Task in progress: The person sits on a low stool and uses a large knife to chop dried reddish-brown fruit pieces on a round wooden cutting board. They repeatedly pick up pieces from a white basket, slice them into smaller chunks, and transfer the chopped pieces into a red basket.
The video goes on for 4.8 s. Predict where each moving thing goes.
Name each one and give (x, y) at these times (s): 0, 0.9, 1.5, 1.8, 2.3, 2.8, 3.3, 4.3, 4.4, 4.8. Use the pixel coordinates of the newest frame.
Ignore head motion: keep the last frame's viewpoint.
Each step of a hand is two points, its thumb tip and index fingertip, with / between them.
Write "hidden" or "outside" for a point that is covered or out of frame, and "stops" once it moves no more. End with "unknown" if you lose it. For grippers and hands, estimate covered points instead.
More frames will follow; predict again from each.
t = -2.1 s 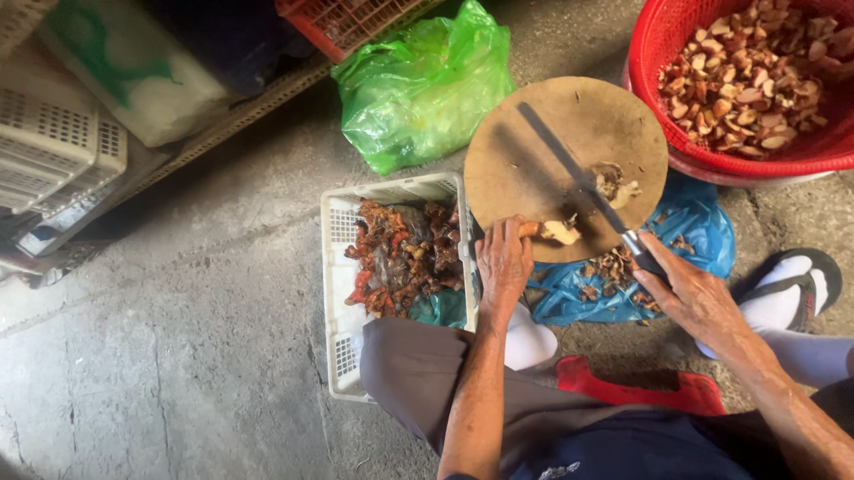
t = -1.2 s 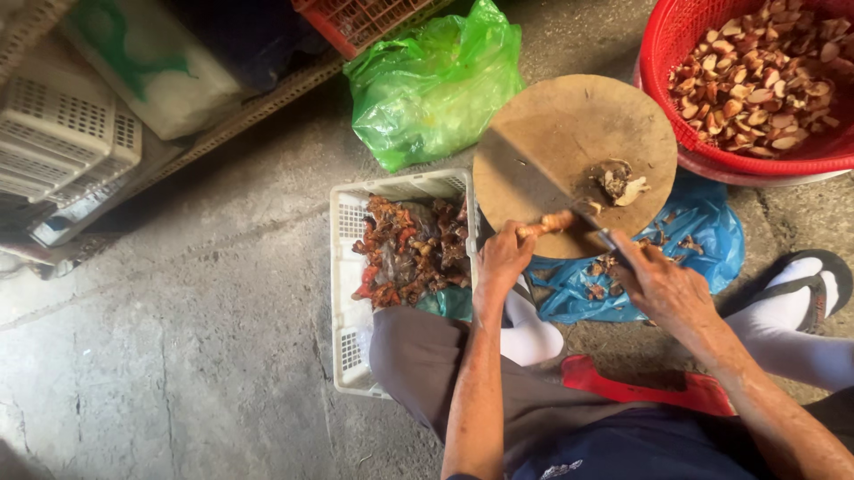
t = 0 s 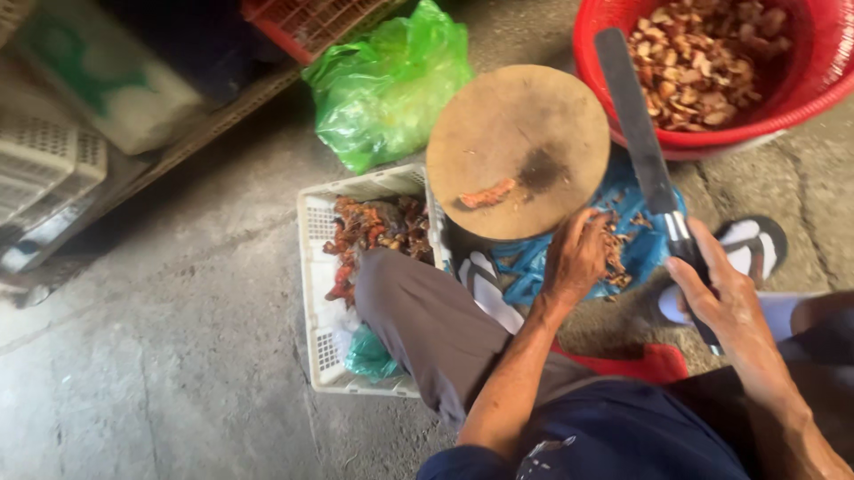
large black-handled knife: (659, 191) (693, 210) (718, 219) (735, 226) (696, 208) (642, 218) (571, 209) (542, 193) (539, 181) (536, 184)
slender orange-brown root piece: (487, 195) (487, 195) (487, 195) (487, 195) (487, 195) (487, 195) (508, 203) (526, 205) (524, 203) (523, 197)
blue plastic bag with peelings: (600, 243) (607, 259) (606, 267) (613, 273) (609, 255) (598, 256) (586, 274) stops
left hand: (605, 242)/(605, 219) (565, 307)/(565, 301) (613, 320)/(616, 307) (612, 317)/(617, 311) (596, 277)/(603, 272) (607, 296)/(609, 290) (496, 215)/(492, 208) (508, 215)/(503, 206) stops
right hand: (671, 270)/(686, 225) (705, 299)/(724, 259) (722, 314)/(746, 275) (730, 313)/(754, 278) (705, 296)/(726, 261) (665, 301)/(678, 257) (612, 280)/(618, 234) (584, 248)/(578, 205) (586, 247)/(584, 203) (580, 249)/(577, 205)

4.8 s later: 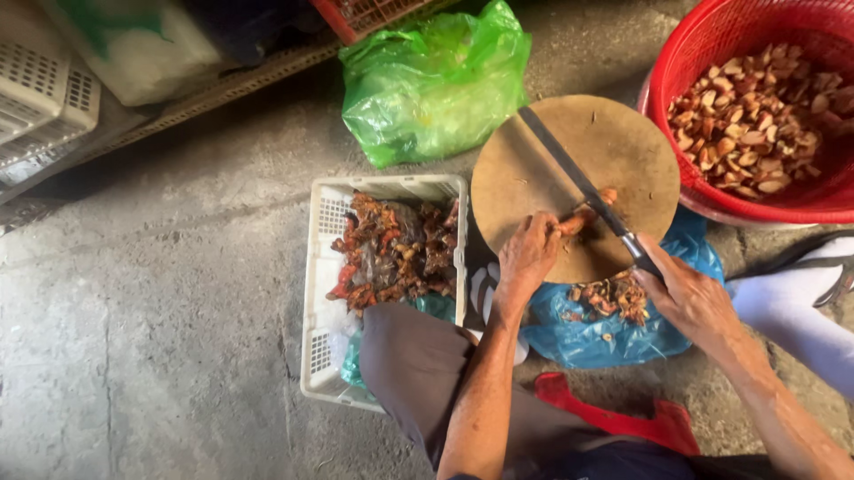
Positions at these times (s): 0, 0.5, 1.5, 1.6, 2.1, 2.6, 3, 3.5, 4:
large black-handled knife: (598, 204) (591, 209) (592, 196) (576, 221) (581, 222) (578, 220) (571, 225) (587, 290) (659, 271)
slender orange-brown root piece: (582, 216) (580, 218) (584, 218) (591, 212) (597, 207) (594, 207) (594, 204) (599, 226) hidden
left hand: (558, 233)/(554, 224) (555, 232)/(551, 226) (560, 238)/(555, 231) (564, 237)/(556, 230) (563, 235)/(555, 229) (563, 234)/(557, 230) (563, 233)/(556, 229) (475, 220)/(481, 215) (456, 259)/(456, 251)
right hand: (637, 280)/(642, 233) (636, 287)/(641, 242) (628, 290)/(638, 246) (616, 290)/(621, 245) (617, 290)/(621, 247) (615, 287)/(614, 243) (612, 294)/(612, 249) (649, 368)/(648, 324) (670, 326)/(678, 283)

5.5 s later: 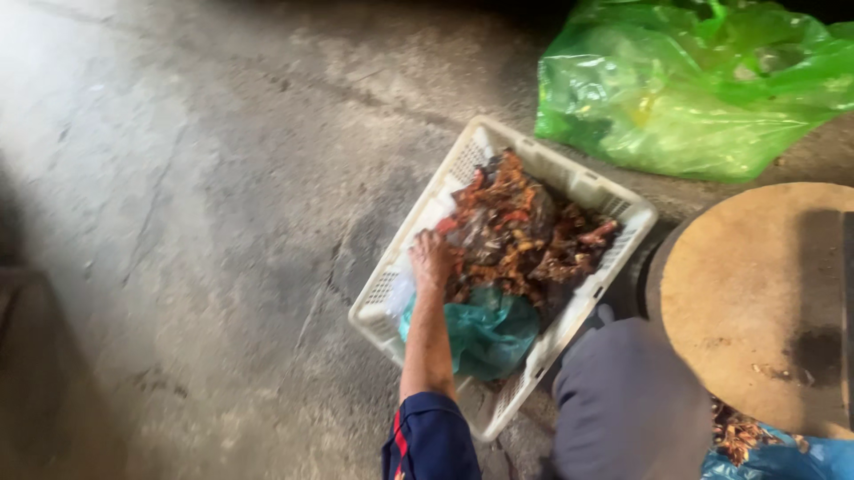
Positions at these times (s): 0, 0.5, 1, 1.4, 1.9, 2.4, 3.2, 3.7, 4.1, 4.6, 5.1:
large black-handled knife: hidden hidden hidden (835, 359) outside outside (844, 353) outside (828, 347) outside outside
knobby red branched root piece: (446, 229) (453, 223) (513, 197) (789, 333) (817, 370) (784, 336) (789, 351) (783, 339) (781, 351) (783, 345) (773, 345)
left hand: (459, 247)/(441, 227) (458, 227)/(444, 224) (496, 219)/(490, 217) (744, 339)/(733, 313) (760, 388)/(786, 339) (732, 359)/(754, 316) (730, 366)/(763, 333) (752, 374)/(760, 324) (758, 384)/(747, 331) (768, 386)/(742, 333) (763, 383)/(735, 327)

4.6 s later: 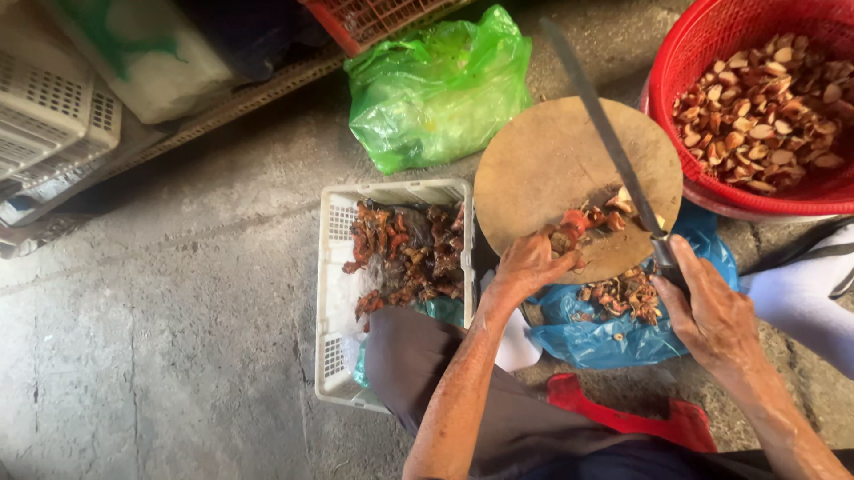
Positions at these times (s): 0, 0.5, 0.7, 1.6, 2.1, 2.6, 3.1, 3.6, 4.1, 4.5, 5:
large black-handled knife: (631, 180) (607, 197) (606, 191) (603, 205) (604, 206) (601, 217) (756, 190) (613, 209) (616, 214) (620, 197) (664, 207)
knobby red branched root piece: (571, 228) (570, 231) (572, 230) (578, 228) (577, 230) (565, 237) (546, 233) (579, 229) (574, 233) (581, 224) (552, 226)
left hand: (582, 260)/(560, 235) (583, 260)/(557, 234) (585, 260)/(558, 232) (592, 253)/(563, 228) (590, 258)/(561, 230) (572, 253)/(561, 243) (532, 232)/(533, 226) (570, 250)/(556, 221) (569, 252)/(552, 227) (583, 239)/(556, 230) (540, 225)/(539, 216)
right hand: (659, 286)/(678, 237) (639, 270)/(642, 222) (638, 266)/(638, 220) (633, 280)/(636, 230) (628, 281)/(637, 231) (636, 299)/(641, 251) (746, 290)/(760, 252) (657, 309)/(663, 260) (657, 308)/(663, 262) (651, 304)/(665, 252) (683, 293)/(703, 244)

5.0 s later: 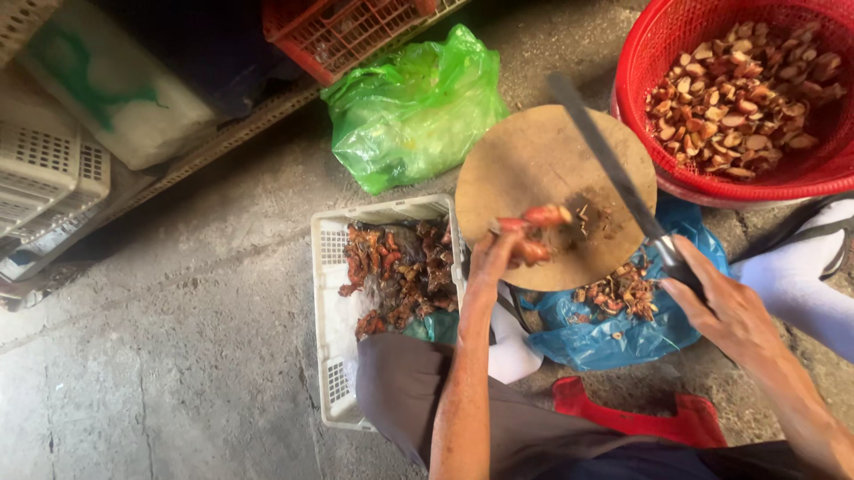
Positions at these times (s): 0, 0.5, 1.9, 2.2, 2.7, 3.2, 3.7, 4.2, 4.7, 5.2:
large black-handled knife: (635, 203) (767, 215) (612, 205) (583, 207) (575, 211) (575, 205) (592, 183) (587, 186) (585, 175) (586, 217)
knobby red branched root piece: (532, 232) (629, 232) (555, 235) (548, 237) stops
left hand: (521, 232)/(519, 223) (612, 233)/(613, 227) (546, 270)/(523, 240) (547, 269)/(524, 243) (546, 258)/(525, 239) (546, 255)/(524, 245) (551, 259)/(529, 254) stops
right hand: (665, 285)/(677, 235) (763, 308)/(792, 261) (642, 280)/(653, 235) (627, 282)/(631, 236) (619, 277)/(616, 229) (619, 272)/(619, 227) (635, 272)/(641, 227) (631, 281)/(636, 239) (632, 272)/(638, 233) (623, 266)/(621, 225)

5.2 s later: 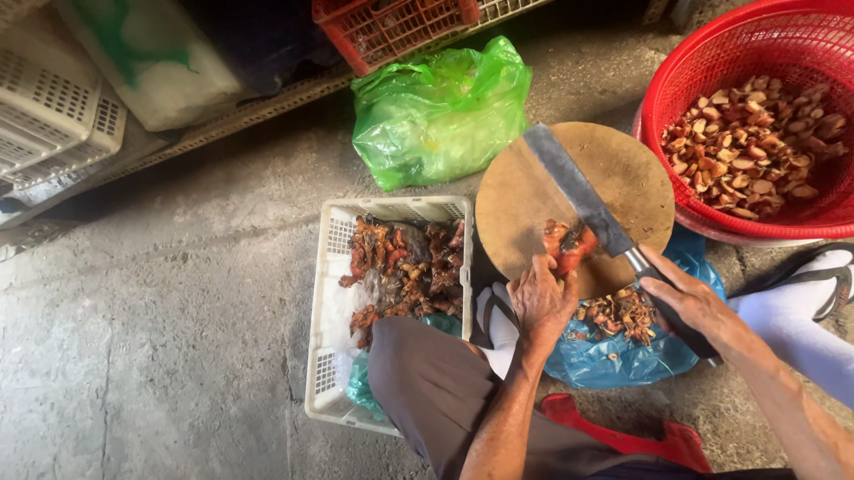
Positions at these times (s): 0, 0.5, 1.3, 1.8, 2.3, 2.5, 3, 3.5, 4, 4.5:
large black-handled knife: (610, 232) (594, 223) (604, 225) (612, 200) (595, 221) (602, 210) (616, 192) (589, 239) (660, 223) (615, 221)
knobby red branched root piece: (568, 245) (570, 244) (573, 243) (567, 247) (573, 242) (575, 243) (576, 243) (558, 238) (559, 236) (587, 237)
left hand: (573, 270)/(552, 263) (577, 270)/(557, 266) (581, 272)/(560, 268) (576, 272)/(557, 269) (582, 271)/(562, 266) (585, 270)/(564, 265) (585, 270)/(567, 268) (560, 258)/(541, 249) (564, 260)/(542, 246) (566, 255)/(563, 235)
right hand: (644, 284)/(642, 245) (624, 298)/(629, 250) (631, 298)/(638, 254) (646, 296)/(659, 249) (633, 298)/(638, 251) (631, 298)/(640, 252) (635, 298)/(648, 257) (635, 313)/(635, 268) (687, 293)/(695, 254) (651, 295)/(659, 245)

